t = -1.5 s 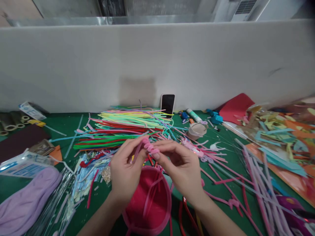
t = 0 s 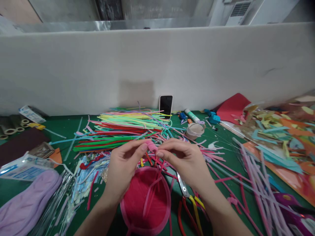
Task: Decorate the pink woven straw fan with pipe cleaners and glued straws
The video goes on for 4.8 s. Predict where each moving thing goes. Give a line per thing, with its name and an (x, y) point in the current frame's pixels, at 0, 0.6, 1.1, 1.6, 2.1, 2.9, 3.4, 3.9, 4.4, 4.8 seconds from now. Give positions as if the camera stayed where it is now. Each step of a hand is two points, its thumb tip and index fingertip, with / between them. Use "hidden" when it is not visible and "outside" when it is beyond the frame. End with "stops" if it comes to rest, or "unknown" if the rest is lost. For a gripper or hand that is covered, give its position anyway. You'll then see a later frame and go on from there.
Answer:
pink pipe cleaner flower: (151, 146) (153, 147) (153, 149) (154, 147) (155, 145) (153, 144) (151, 145) (149, 148) (150, 152) (159, 173)
left hand: (149, 145)/(151, 141) (152, 151)/(155, 147) (152, 150)/(156, 151) (150, 149)/(153, 147) (150, 150)/(154, 148) (150, 148)/(151, 150) (152, 149)/(156, 149) (152, 148)/(153, 151) (150, 151)/(151, 158) (157, 173)/(159, 182)
right hand: (154, 152)/(155, 154) (155, 150)/(154, 153) (154, 149)/(158, 157) (158, 147)/(161, 143) (158, 150)/(162, 133) (159, 150)/(158, 142) (156, 150)/(152, 147) (149, 160)/(147, 148) (164, 156)/(157, 156) (166, 156)/(165, 164)

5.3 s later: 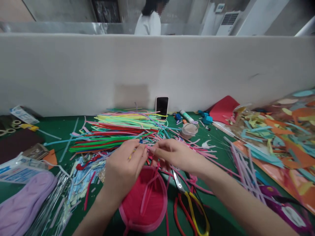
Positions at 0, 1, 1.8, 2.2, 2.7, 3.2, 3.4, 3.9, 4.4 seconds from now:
pink pipe cleaner flower: (149, 152) (155, 153) (158, 168) (163, 186) (157, 164) stops
left hand: (145, 151)/(145, 149) (150, 156)/(157, 152) (158, 170)/(157, 176) (160, 188)/(157, 192) (158, 159)/(155, 173) (158, 160)/(155, 174) (159, 161)/(157, 174) (162, 160)/(158, 172) (164, 160)/(158, 172)
right hand: (148, 151)/(153, 160) (157, 149)/(158, 157) (168, 165)/(159, 172) (170, 196)/(163, 198) (165, 170)/(161, 167) (162, 167)/(157, 165) (162, 166)/(158, 168) (163, 163)/(159, 167) (163, 165)/(160, 167)

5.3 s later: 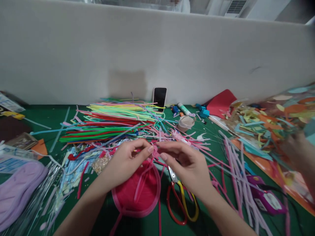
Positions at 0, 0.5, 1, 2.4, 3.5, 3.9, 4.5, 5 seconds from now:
pink pipe cleaner flower: (154, 152) (153, 150) (153, 149) (154, 150) (153, 145) (154, 149) (153, 155) (153, 155)
left hand: (155, 148)/(152, 158) (155, 152)/(157, 155) (156, 150)/(157, 154) (157, 149)/(154, 157) (153, 147)/(152, 154) (157, 149)/(153, 157) (155, 153)/(153, 160) (154, 156)/(152, 162)
right hand: (160, 156)/(157, 148) (162, 154)/(154, 151) (160, 152)/(155, 149) (163, 164)/(150, 162) (163, 151)/(151, 151) (166, 153)/(154, 157) (151, 156)/(154, 158) (154, 153)/(155, 159)

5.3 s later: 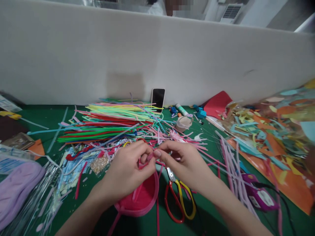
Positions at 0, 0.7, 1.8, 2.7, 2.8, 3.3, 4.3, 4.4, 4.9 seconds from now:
pink pipe cleaner flower: (153, 155) (154, 155) (159, 158) (159, 156) (159, 152) (156, 149) (154, 149) (153, 151) (153, 152)
left hand: (151, 157)/(148, 165) (153, 155)/(151, 164) (157, 156)/(156, 161) (153, 148)/(157, 151) (155, 151)/(158, 143) (155, 147)/(156, 150) (160, 152)/(158, 154) (160, 154)/(157, 155) (158, 152)/(155, 158)
right hand: (154, 152)/(154, 160) (154, 152)/(154, 157) (154, 163)/(161, 161) (162, 159)/(158, 154) (162, 155)/(159, 150) (158, 153)/(156, 145) (157, 154)/(159, 156) (158, 155)/(158, 159) (155, 156)/(157, 156)

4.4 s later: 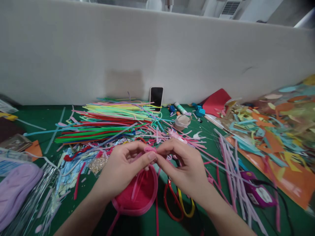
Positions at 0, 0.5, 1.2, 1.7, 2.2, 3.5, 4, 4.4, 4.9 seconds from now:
pink pipe cleaner flower: (151, 151) (150, 152) (154, 152) (153, 159) (155, 155) (153, 144) (154, 146) (153, 146) (149, 144)
left hand: (158, 154)/(154, 155) (156, 152)/(153, 158) (156, 151)/(153, 163) (156, 153)/(149, 165) (154, 155)/(153, 165) (153, 147)/(153, 156) (151, 151)/(158, 152) (154, 149)/(156, 149) (150, 142)/(150, 146)
right hand: (155, 155)/(156, 159) (152, 156)/(155, 156) (159, 154)/(153, 154) (162, 160)/(151, 157) (161, 156)/(159, 155) (161, 149)/(155, 149) (160, 148)/(159, 155) (162, 149)/(158, 153) (153, 148)/(153, 146)

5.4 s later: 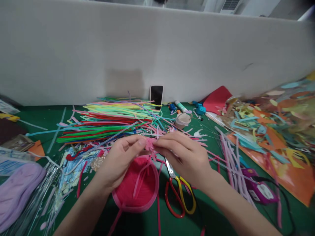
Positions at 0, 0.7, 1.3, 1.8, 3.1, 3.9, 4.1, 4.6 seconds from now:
pink pipe cleaner flower: (150, 144) (148, 139) (150, 141) (149, 150) (154, 154) (151, 144) (151, 141) (150, 138)
left hand: (152, 142)/(153, 144) (149, 142)/(150, 138) (149, 142)/(151, 145) (150, 145)/(149, 155) (154, 151)/(151, 161) (152, 143)/(152, 153) (151, 139)/(150, 147) (150, 144)/(147, 148)
right hand: (161, 147)/(151, 147) (156, 148)/(151, 147) (152, 144)/(154, 146) (151, 152)/(151, 154) (161, 164)/(158, 171) (156, 148)/(154, 150) (150, 145)/(152, 145) (150, 148)/(152, 147)

